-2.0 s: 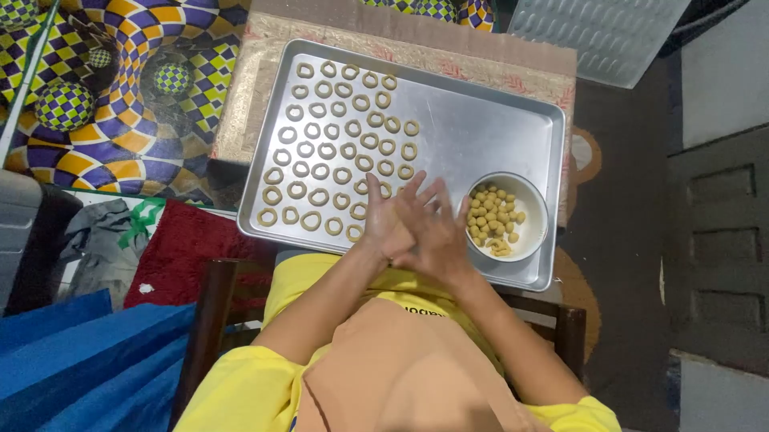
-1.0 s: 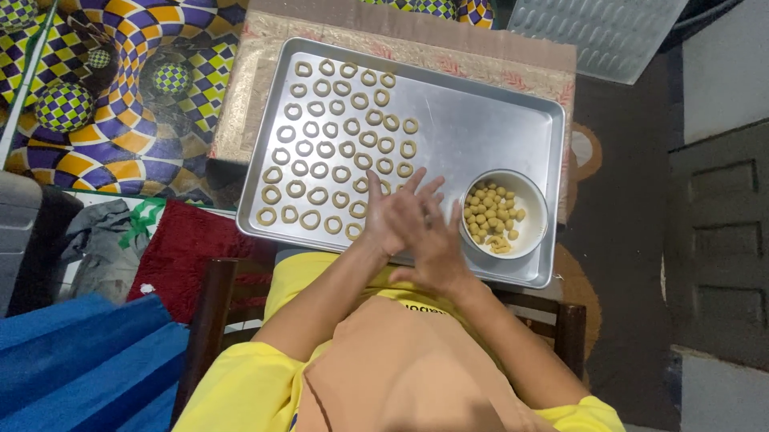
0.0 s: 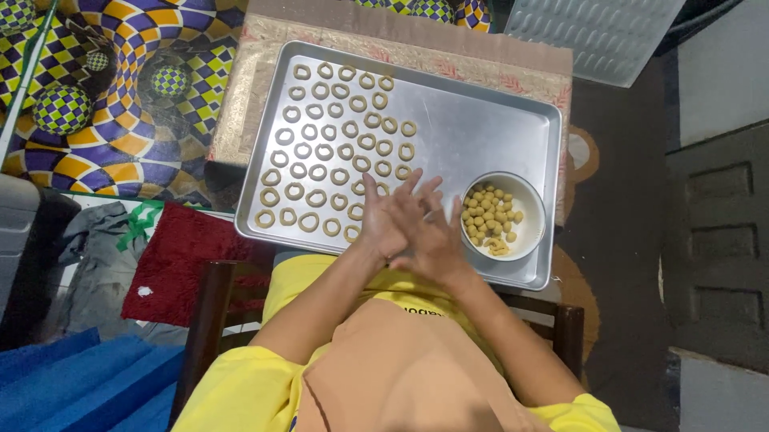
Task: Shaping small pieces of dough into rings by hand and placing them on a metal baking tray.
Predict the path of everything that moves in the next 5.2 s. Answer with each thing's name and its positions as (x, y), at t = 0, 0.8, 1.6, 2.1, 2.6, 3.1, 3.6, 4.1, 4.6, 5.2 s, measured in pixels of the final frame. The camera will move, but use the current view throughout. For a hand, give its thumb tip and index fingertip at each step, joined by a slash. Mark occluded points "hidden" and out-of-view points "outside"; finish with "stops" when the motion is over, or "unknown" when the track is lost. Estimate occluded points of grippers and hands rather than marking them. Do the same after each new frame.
small yellow dough piece: (405, 199) (418, 175) (400, 114) (406, 103) (401, 102) (400, 99) (400, 102) (399, 105) (399, 108) (393, 109)
left hand: (360, 173)/(419, 170) (421, 176)/(428, 176) (391, 101)/(386, 101) (397, 94)/(392, 92) (398, 98)/(395, 95) (375, 87)/(381, 81) (393, 109)/(399, 100) (396, 117)/(395, 108) (393, 116)/(390, 109) (401, 152)/(400, 139)
right hand: (386, 272)/(387, 205) (428, 174)/(424, 164) (407, 121)/(403, 118) (413, 105)/(417, 104) (404, 103)/(404, 99) (429, 103)/(426, 99) (498, 187)/(498, 180) (423, 115)/(420, 112) (400, 105)/(398, 102) (503, 195)/(503, 191)

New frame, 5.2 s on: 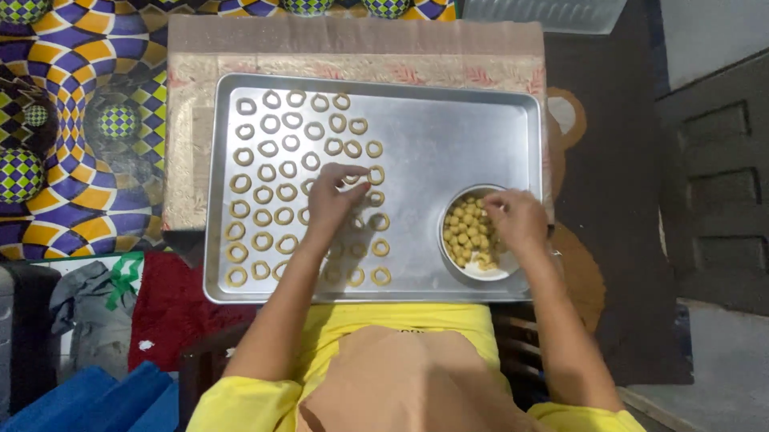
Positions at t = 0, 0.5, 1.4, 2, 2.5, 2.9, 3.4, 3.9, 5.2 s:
small yellow dough piece: hidden hidden (360, 253) (276, 246) (290, 246) (322, 244) (343, 257) (268, 230) (219, 218)
metal baking tray: (377, 188) (377, 188) (377, 188) (377, 188) (377, 188) (377, 188) (377, 188) (377, 188) (397, 200)
left hand: (370, 185)/(366, 171) (407, 224)/(415, 211) (332, 211)/(361, 190) (240, 216)/(257, 193) (255, 211)/(276, 189) (298, 213)/(319, 194) (324, 221)/(348, 208) (247, 198)/(259, 188) (209, 187)/(227, 189)
right hand: (487, 207)/(487, 203) (469, 226)/(471, 226) (360, 300)/(366, 230) (293, 301)/(299, 295) (305, 324)/(313, 316) (386, 262)/(388, 259) (377, 278)/(372, 265) (382, 319)/(387, 310) (311, 92)/(347, 75)

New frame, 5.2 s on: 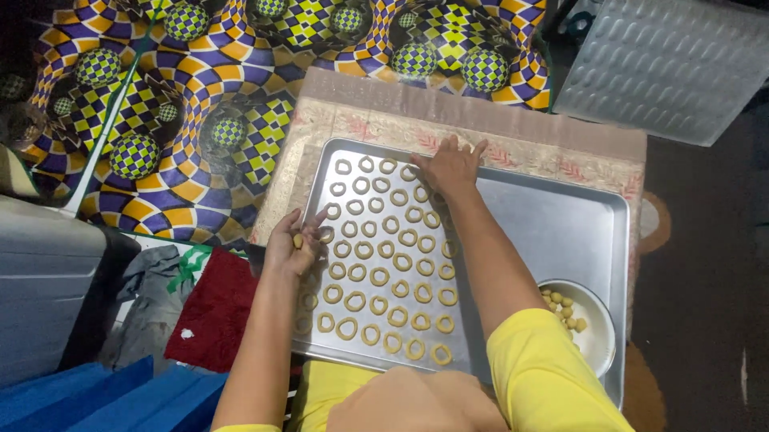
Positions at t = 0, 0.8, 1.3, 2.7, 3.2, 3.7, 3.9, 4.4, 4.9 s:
small yellow dough piece: (298, 241) (292, 233) (293, 239) (408, 295) hidden hidden hidden hidden (421, 306)
left hand: (298, 211)/(312, 217) (291, 205)/(307, 207) (294, 209)/(310, 213) (380, 242)/(422, 235) (378, 256)/(426, 245) (376, 257)/(427, 241) (373, 254)/(425, 240) (376, 255)/(430, 242) (380, 261)/(439, 247)
right hand: (412, 151)/(445, 141) (421, 148)/(449, 130) (426, 165)/(442, 150) (402, 299)/(406, 284) (409, 333)/(422, 290) (396, 357)/(415, 292) (389, 384)/(401, 311) (389, 386)/(400, 312) (407, 339)/(422, 288)

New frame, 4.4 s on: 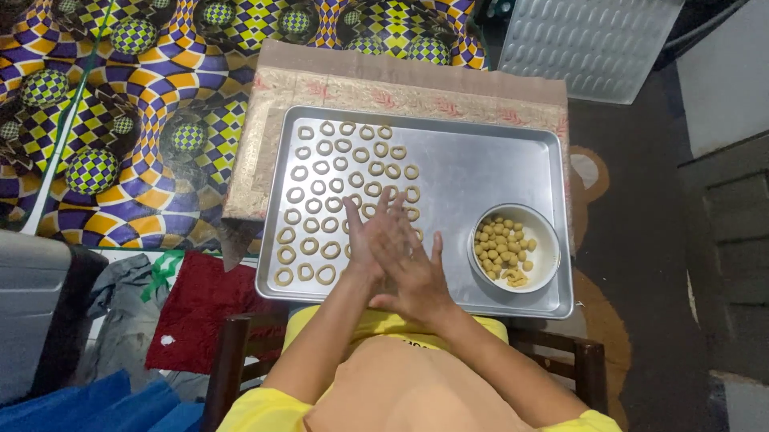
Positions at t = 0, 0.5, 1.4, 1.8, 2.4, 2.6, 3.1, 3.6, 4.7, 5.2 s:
small yellow dough piece: hidden (389, 240) (387, 245) (390, 247) (396, 252) (397, 253) hidden hidden (411, 216) (414, 183)
left hand: (342, 199)/(390, 184) (347, 205)/(400, 192) (345, 211)/(401, 199) (346, 210)/(399, 200) (352, 212)/(404, 204) (354, 211)/(410, 203) (356, 213)/(404, 205) (354, 212)/(404, 204) (416, 208)/(419, 208) (409, 173)/(406, 170)
right hand: (368, 309)/(370, 244) (380, 267)/(387, 221) (377, 290)/(387, 226) (371, 309)/(373, 244) (380, 314)/(374, 251) (396, 274)/(395, 223) (378, 315)/(371, 251) (379, 317)/(370, 253) (404, 230)/(413, 213) (418, 188)/(418, 181)

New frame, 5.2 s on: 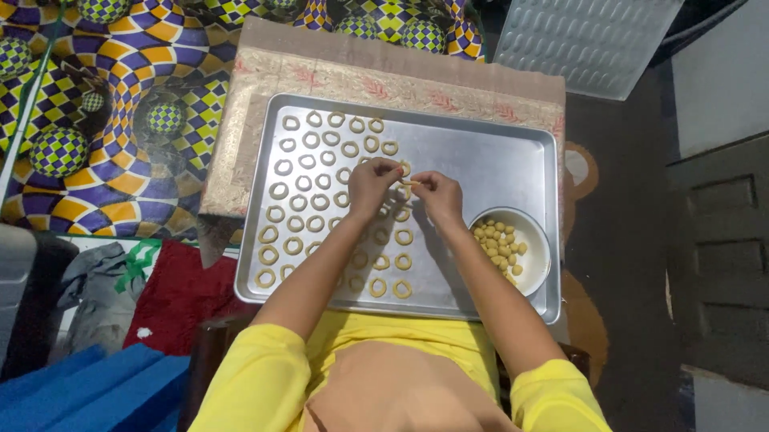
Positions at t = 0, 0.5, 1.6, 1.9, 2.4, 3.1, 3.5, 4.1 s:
small yellow dough piece: (407, 182) (410, 155) stops
left hand: (403, 173)/(400, 168) (401, 146)/(397, 144) (401, 144)/(403, 144) (374, 140)/(379, 129) (401, 221)/(405, 208) (359, 221)/(409, 208) (341, 217)/(392, 198) (340, 223)/(393, 202)
right hand: (412, 188)/(412, 180) (419, 154)/(414, 152) (411, 145)/(410, 146) (463, 158)/(464, 153) (466, 256)/(469, 250) (386, 306)/(394, 257) (364, 337)/(371, 271) (372, 307)/(386, 252)

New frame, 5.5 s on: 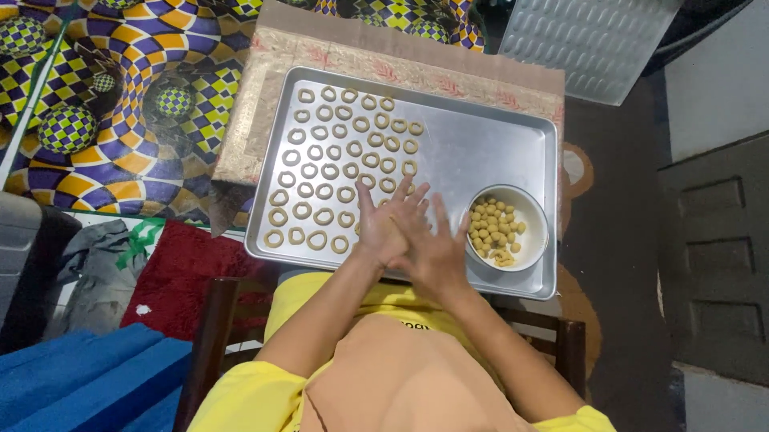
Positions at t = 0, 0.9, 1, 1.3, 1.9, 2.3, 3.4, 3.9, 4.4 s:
small yellow dough piece: (398, 224) (405, 230) (405, 230) (408, 232) (400, 232) (397, 231) (402, 233) (416, 193) (402, 174)
left hand: (353, 182)/(411, 174) (358, 185)/(412, 184) (359, 186)/(414, 184) (358, 187)/(417, 184) (360, 187)/(418, 185) (360, 188)/(419, 187) (363, 188)/(420, 185) (412, 191)/(417, 195) (409, 162)/(405, 160)
right hand: (384, 269)/(394, 210) (384, 309)/(378, 241) (387, 289)/(390, 226) (410, 254)/(416, 201) (393, 281)/(400, 216) (391, 281)/(397, 219) (405, 248)/(410, 207) (418, 193)/(419, 193) (398, 181)/(403, 174)

